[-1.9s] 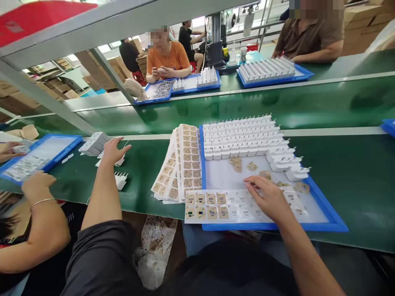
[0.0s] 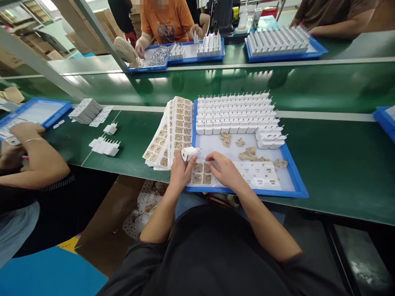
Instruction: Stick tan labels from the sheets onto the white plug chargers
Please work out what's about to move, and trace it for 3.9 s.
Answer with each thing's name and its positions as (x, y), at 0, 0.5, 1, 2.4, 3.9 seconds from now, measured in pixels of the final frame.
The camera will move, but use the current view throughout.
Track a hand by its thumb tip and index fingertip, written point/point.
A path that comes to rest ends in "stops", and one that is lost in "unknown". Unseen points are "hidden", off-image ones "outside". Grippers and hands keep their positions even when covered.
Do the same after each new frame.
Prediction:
white plug charger: (189, 154) (195, 151) (196, 152) (216, 165) (218, 169)
partly used label sheet: (231, 174) (227, 174) (229, 172) (222, 170) (222, 170)
tan label: hidden hidden hidden (227, 173) (220, 168)
left hand: (195, 156)/(188, 151) (198, 151)/(196, 154) (201, 152)/(196, 152) (222, 172)/(220, 154) (224, 173)/(224, 161)
right hand: (210, 164)/(205, 163) (206, 168)/(202, 168) (206, 168)/(203, 170) (232, 167)/(232, 168) (226, 163)/(227, 164)

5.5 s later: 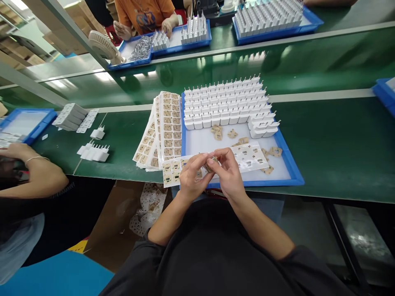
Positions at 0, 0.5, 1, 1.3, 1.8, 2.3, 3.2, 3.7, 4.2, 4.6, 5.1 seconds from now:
white plug charger: (209, 163) (209, 165) (208, 166) (198, 158) (120, 144) (96, 133) (101, 135) stops
partly used label sheet: (216, 164) (216, 164) (216, 164) (216, 164) (216, 164) (216, 164) (221, 167) (222, 166) (226, 162) stops
tan label: (210, 162) (209, 166) (208, 166) (218, 159) hidden hidden hidden hidden hidden hidden hidden
tan label: hidden hidden hidden hidden hidden hidden (190, 164) (190, 164) (194, 164) (197, 163) (202, 159)
left hand: (213, 168)/(207, 154) (213, 168)/(208, 156) (214, 171)/(201, 150) (205, 163)/(195, 145) (129, 147)/(122, 141) (106, 119)/(102, 125) (183, 160)/(185, 152) (187, 160)/(189, 150) (192, 166)/(194, 151) (191, 165)/(194, 151) (194, 159)/(192, 149)
right hand: (209, 160)/(214, 157) (214, 160)/(213, 158) (216, 161)/(213, 159) (225, 156)/(223, 155) (228, 146)/(227, 141) (226, 148)/(224, 146) (197, 160)/(190, 156) (193, 163)/(191, 164) (194, 164)/(194, 164) (198, 163)/(194, 160) (205, 155)/(203, 154)

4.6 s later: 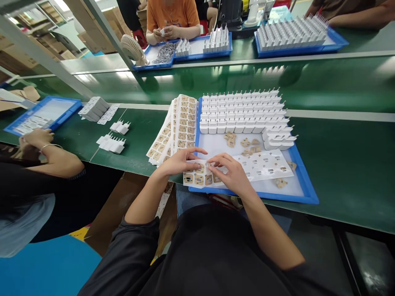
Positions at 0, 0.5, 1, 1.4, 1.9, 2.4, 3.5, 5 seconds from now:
white plug charger: (204, 127) (204, 127) (204, 127) (204, 127) (206, 133) (215, 162) stops
tan label: (209, 167) (215, 163) (216, 163) (221, 157) (221, 160) (223, 171) (221, 166) (216, 164)
left hand: (204, 168)/(207, 155) (207, 163)/(206, 153) (214, 164)/(213, 163) (204, 132)/(204, 120) (207, 138)/(202, 126) (218, 171)/(218, 155) (219, 173)/(218, 158) (218, 172)/(213, 159)
right hand: (210, 167)/(207, 164) (219, 160)/(217, 159) (221, 162)/(220, 162) (229, 158)/(227, 157) (228, 162)/(225, 158) (229, 168)/(228, 166) (228, 161)/(227, 161) (218, 167)/(218, 158)

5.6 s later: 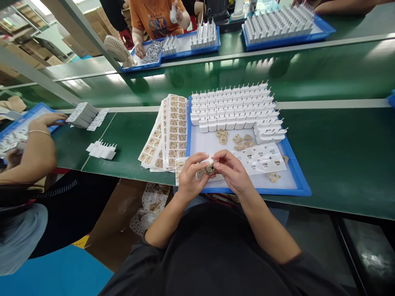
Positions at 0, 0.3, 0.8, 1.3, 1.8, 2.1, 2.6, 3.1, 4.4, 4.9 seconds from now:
white plug charger: (209, 166) (208, 167) (189, 159) (188, 162) (127, 142) (114, 153) (104, 149) (108, 150) stops
tan label: (210, 169) (209, 168) (191, 158) (193, 174) hidden hidden hidden hidden hidden hidden
left hand: (211, 171)/(208, 166) (210, 171)/(207, 166) (198, 165)/(189, 154) (194, 167)/(187, 156) (136, 146)/(128, 139) (121, 156)/(113, 153) (113, 150)/(104, 150) (194, 161)/(192, 151) (190, 144)/(191, 135) (202, 133)/(202, 127)
right hand: (215, 163)/(213, 160) (215, 165)/(212, 160) (218, 163)/(217, 163) (202, 173)/(200, 175) (225, 150)/(224, 145) (223, 151)/(222, 149) (223, 154)/(222, 152) (214, 166)/(208, 165) (211, 163)/(211, 165) (212, 165)/(212, 167)

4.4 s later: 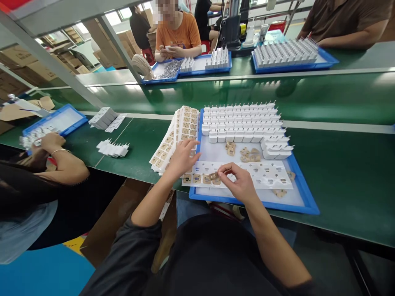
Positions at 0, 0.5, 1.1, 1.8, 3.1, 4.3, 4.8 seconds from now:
white plug charger: (213, 137) (213, 137) (220, 172) (224, 171) (221, 171) (221, 175) (189, 155)
tan label: (213, 176) (215, 173) (224, 179) (226, 172) (220, 173) (219, 177) (217, 164)
left hand: (200, 152)/(201, 144) (212, 143)/(212, 137) (222, 180)/(218, 166) (223, 179)/(220, 166) (220, 178)/(216, 167) (222, 183)/(217, 173) (190, 161)/(185, 149)
right hand: (220, 172)/(220, 174) (221, 173)/(220, 175) (230, 175)/(232, 174) (233, 166)/(234, 167) (223, 171)/(225, 164) (227, 172)/(226, 171) (234, 158)/(236, 149)

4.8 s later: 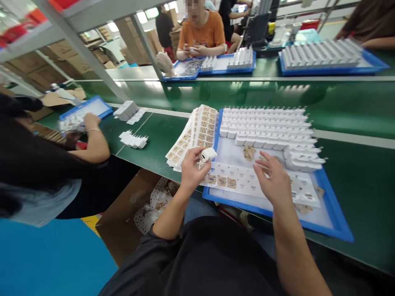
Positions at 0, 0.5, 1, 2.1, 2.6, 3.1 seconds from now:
white plug charger: (208, 155) (153, 131) (157, 132) stops
tan label: (232, 167) (230, 156) stops
left hand: (206, 162)/(202, 149) (156, 135)/(150, 131) (200, 151)/(201, 145) (226, 173)/(234, 163) (228, 176)/(236, 163) (230, 178)/(237, 163)
right hand: (254, 164)/(256, 155) (247, 170)/(244, 166) (235, 175)/(229, 165) (231, 182)/(228, 177) (234, 181)/(230, 181) (234, 182)/(232, 183)

